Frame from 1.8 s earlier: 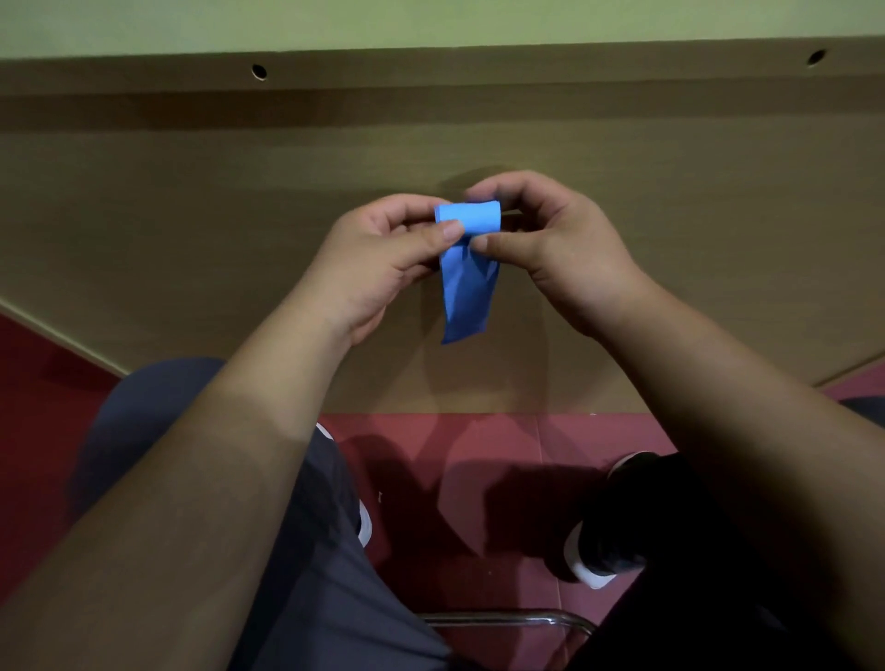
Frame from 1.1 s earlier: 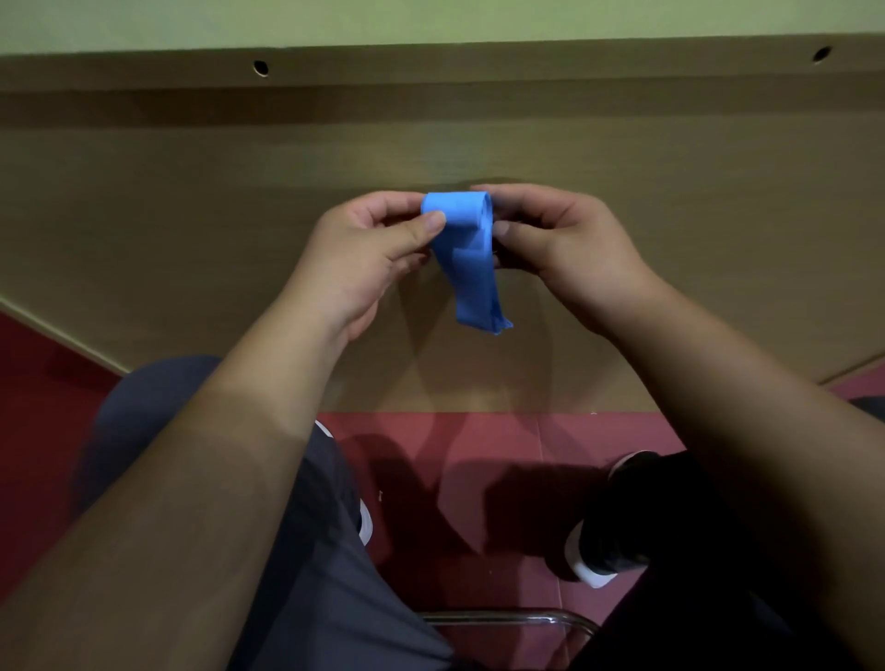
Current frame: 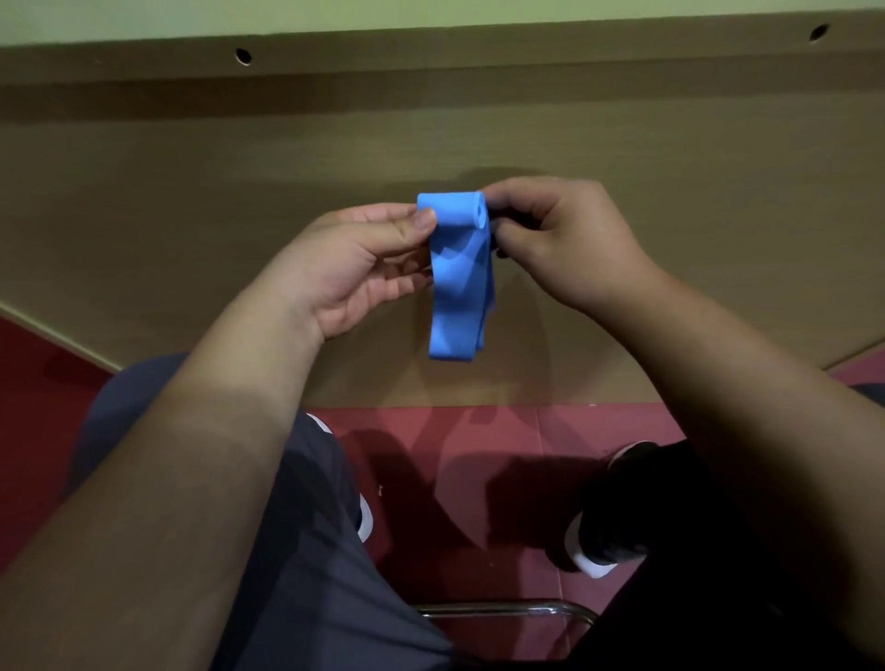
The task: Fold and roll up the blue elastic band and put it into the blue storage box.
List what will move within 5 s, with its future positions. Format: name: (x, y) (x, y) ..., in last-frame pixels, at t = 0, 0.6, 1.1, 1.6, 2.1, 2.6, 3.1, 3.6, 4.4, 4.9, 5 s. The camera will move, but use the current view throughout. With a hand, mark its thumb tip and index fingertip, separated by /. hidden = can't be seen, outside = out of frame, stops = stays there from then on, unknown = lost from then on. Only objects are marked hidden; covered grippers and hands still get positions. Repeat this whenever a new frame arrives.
blue elastic band: (458, 260) (455, 247) (453, 248) (464, 249) (466, 252) (458, 242) (464, 241) (455, 234) (454, 240) stops
left hand: (435, 225)/(444, 221) (433, 218)/(435, 208) (429, 216)/(432, 210) (449, 227)/(434, 201) (443, 222)/(445, 208) (439, 227)/(435, 191) (448, 222)/(451, 206) (450, 223)/(438, 184) (436, 216)/(442, 199) (434, 218)/(446, 204) (437, 217)/(448, 206)
right hand: (509, 232)/(464, 214) (496, 225)/(462, 207) (495, 233)/(454, 208) (474, 213)/(466, 207) (472, 233)/(466, 195) (471, 207)/(461, 193) (472, 239)/(462, 189) (480, 203)/(476, 202) (479, 191)/(455, 228) (472, 216)/(466, 231) (472, 219)/(466, 231)

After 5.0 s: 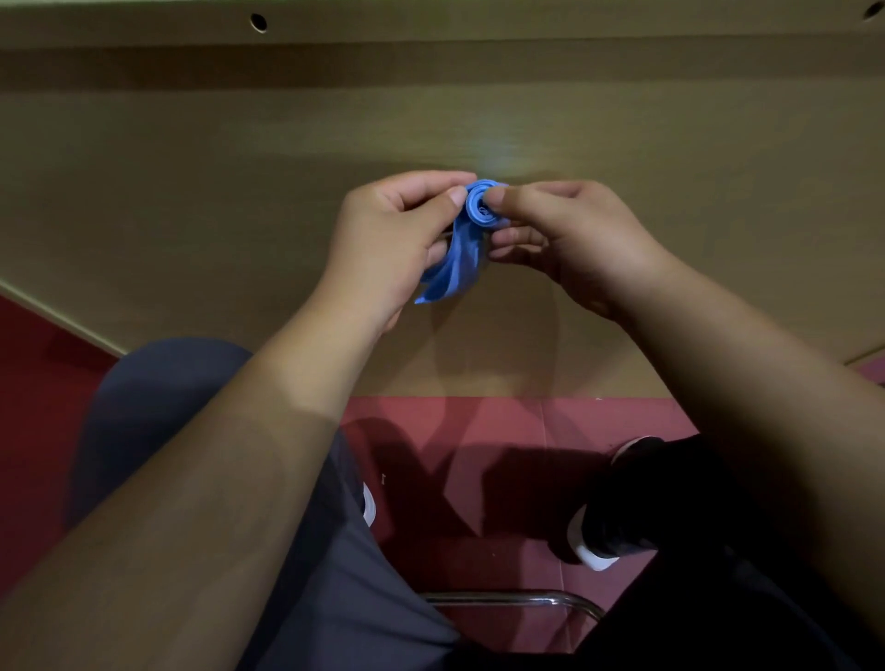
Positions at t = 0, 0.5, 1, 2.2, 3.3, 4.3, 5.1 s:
blue elastic band: (470, 227) (472, 228) (478, 222) (484, 232) (481, 181) outside outside
left hand: (456, 201)/(468, 189) (450, 203)/(469, 196) (463, 196)/(466, 205) (494, 240)/(465, 199) (475, 194)/(474, 177) outside outside
right hand: (492, 204)/(485, 217) (486, 210)/(484, 213) (469, 239)/(489, 202) (491, 198)/(483, 218) (500, 189)/(509, 186) outside outside

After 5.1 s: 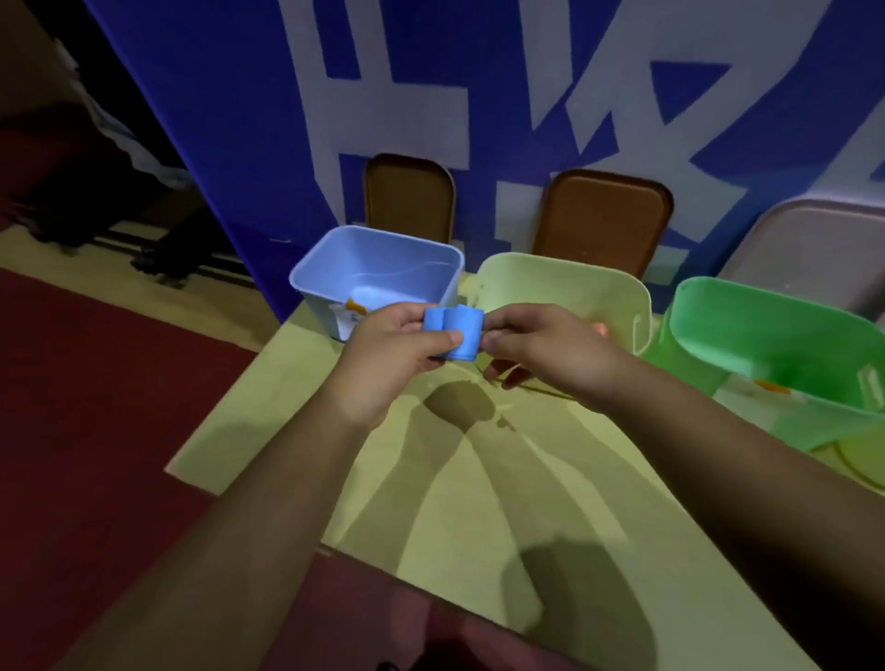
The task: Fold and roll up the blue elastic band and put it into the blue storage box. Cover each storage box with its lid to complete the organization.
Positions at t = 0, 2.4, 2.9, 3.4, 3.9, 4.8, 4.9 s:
blue elastic band: (455, 332) (437, 310) (426, 310) (426, 310) (426, 310) hidden hidden
brown lid: (409, 202) (409, 202) (409, 202) (380, 201) (377, 229) (395, 284) (396, 286)
left hand: (455, 338)/(448, 318) (437, 303)/(423, 299) (368, 193)/(370, 191) (329, 148)/(333, 176) (296, 200)/(309, 202) (316, 244)/(309, 251) (317, 245)/(309, 251)
right hand: (487, 343)/(474, 337) (456, 271)/(446, 278) (439, 196)/(459, 187) (396, 177)/(393, 175) (407, 197)/(441, 211) (432, 270)/(441, 281) (435, 267)/(441, 285)

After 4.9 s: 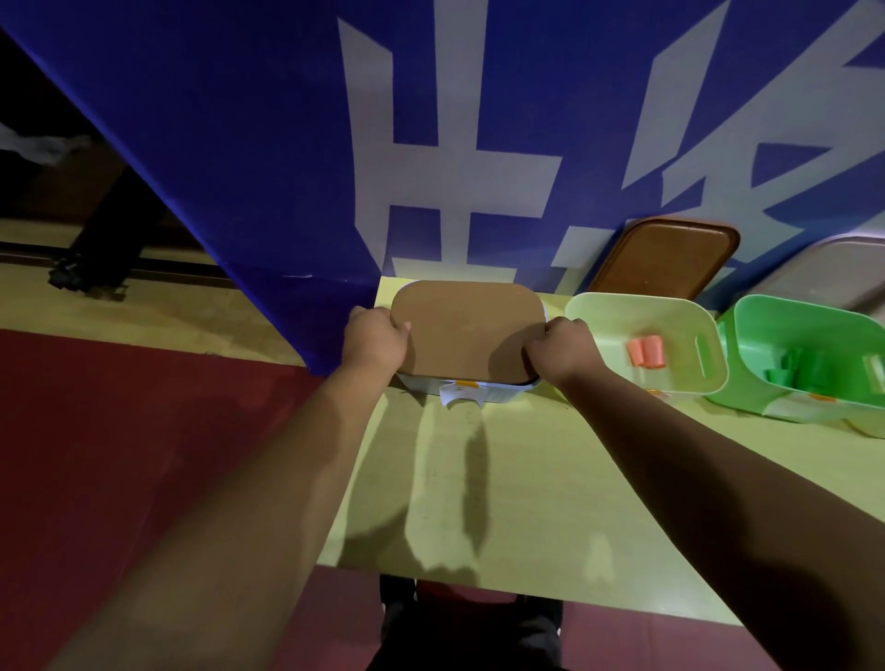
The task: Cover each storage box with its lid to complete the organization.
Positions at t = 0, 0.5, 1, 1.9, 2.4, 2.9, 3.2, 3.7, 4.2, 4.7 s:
brown lid: (467, 331) (465, 331) (450, 329) stops
orange-brown lid: (664, 259) (664, 259) (664, 259) (690, 264) (655, 307) (634, 335) (631, 339) (636, 341) (619, 340) (619, 340)
left hand: (404, 320)/(386, 320) (393, 319)/(385, 315) (583, 276)/(593, 270) (695, 231)/(685, 229) (610, 297)/(621, 286) (573, 350)/(571, 344) (575, 359)/(568, 350) (640, 336)/(611, 325) (793, 317)/(784, 302) outside
right hand: (540, 337)/(541, 347) (549, 337)/(554, 350) (661, 323)/(650, 330) (797, 287)/(774, 306) (752, 334)/(749, 342) (753, 363)/(741, 381) (753, 367)/(741, 385) (789, 363)/(772, 372) outside/(879, 371) outside

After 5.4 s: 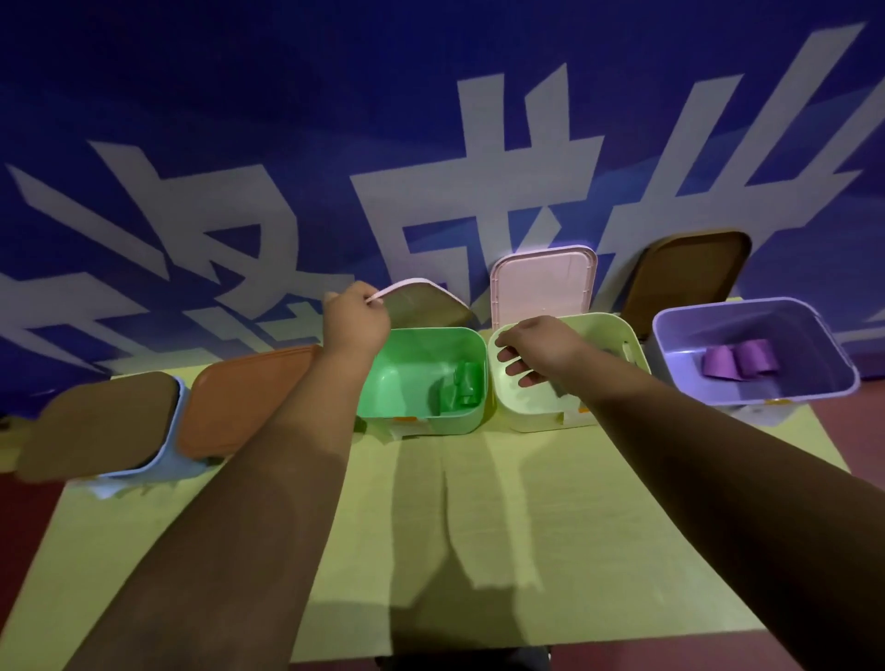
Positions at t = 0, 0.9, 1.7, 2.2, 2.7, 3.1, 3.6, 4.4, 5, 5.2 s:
pink lid: (422, 304) (423, 368) (416, 373) (409, 378) (399, 377) stops
pink lid: (543, 285) (543, 285) (543, 285) (543, 285) (543, 285) (543, 285) (558, 283) (560, 317) (569, 355) (569, 354)
left hand: (370, 302)/(378, 300) (350, 374)/(349, 359) (359, 391)/(355, 376) (356, 400)/(347, 385) (409, 369)/(399, 351) (498, 308)/(496, 301) (529, 285)/(542, 250) (480, 334)/(503, 321) (520, 391)/(499, 361) (536, 407)/(514, 349)
right hand: (506, 336)/(501, 347) (492, 380)/(498, 375) (470, 383)/(476, 347) (457, 385)/(467, 351) (499, 353)/(514, 330) (593, 321)/(593, 331) (642, 324)/(639, 337) (640, 334)/(639, 333) (638, 396)/(663, 386) (639, 389)/(661, 379)

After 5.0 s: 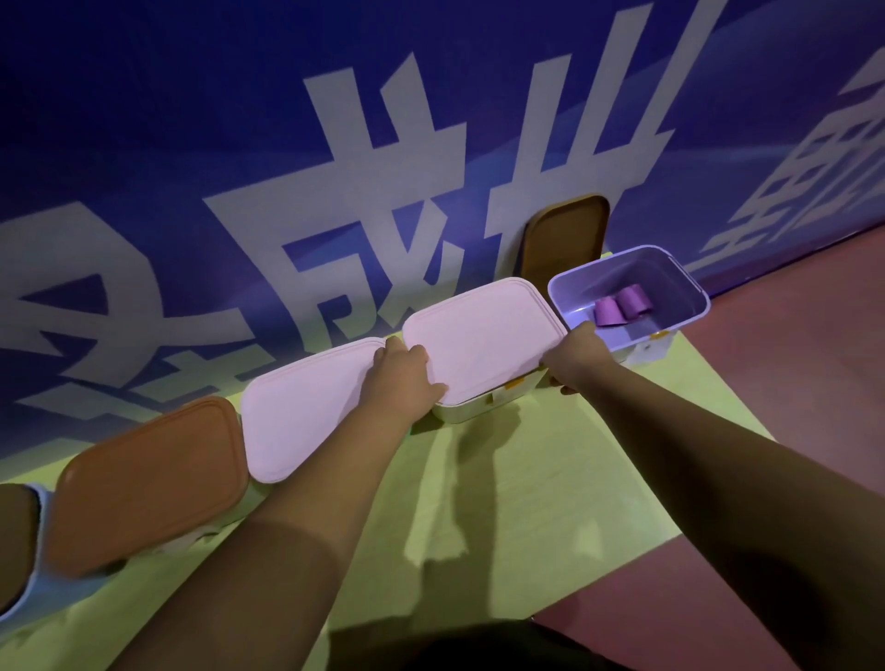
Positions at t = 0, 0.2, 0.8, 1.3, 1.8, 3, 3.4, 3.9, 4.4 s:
brown lid: (563, 242) (563, 242) (563, 242) (563, 242) (563, 242) (604, 236) (613, 280) (606, 297) (612, 296)
left hand: (447, 385)/(420, 360) (466, 397)/(431, 345) (460, 412)/(442, 320) (475, 407)/(447, 328) (544, 299)/(539, 282) (590, 221)/(593, 213) (605, 284)/(578, 274) (576, 310)/(557, 309) (576, 306)/(563, 307)
right hand: (553, 361)/(570, 346) (552, 354)/(567, 340) (558, 346)/(563, 336) (561, 349)/(571, 341) (598, 296)/(594, 296) (713, 192)/(691, 238) (699, 277)/(701, 277) (701, 282)/(718, 288) (705, 285)/(720, 290)

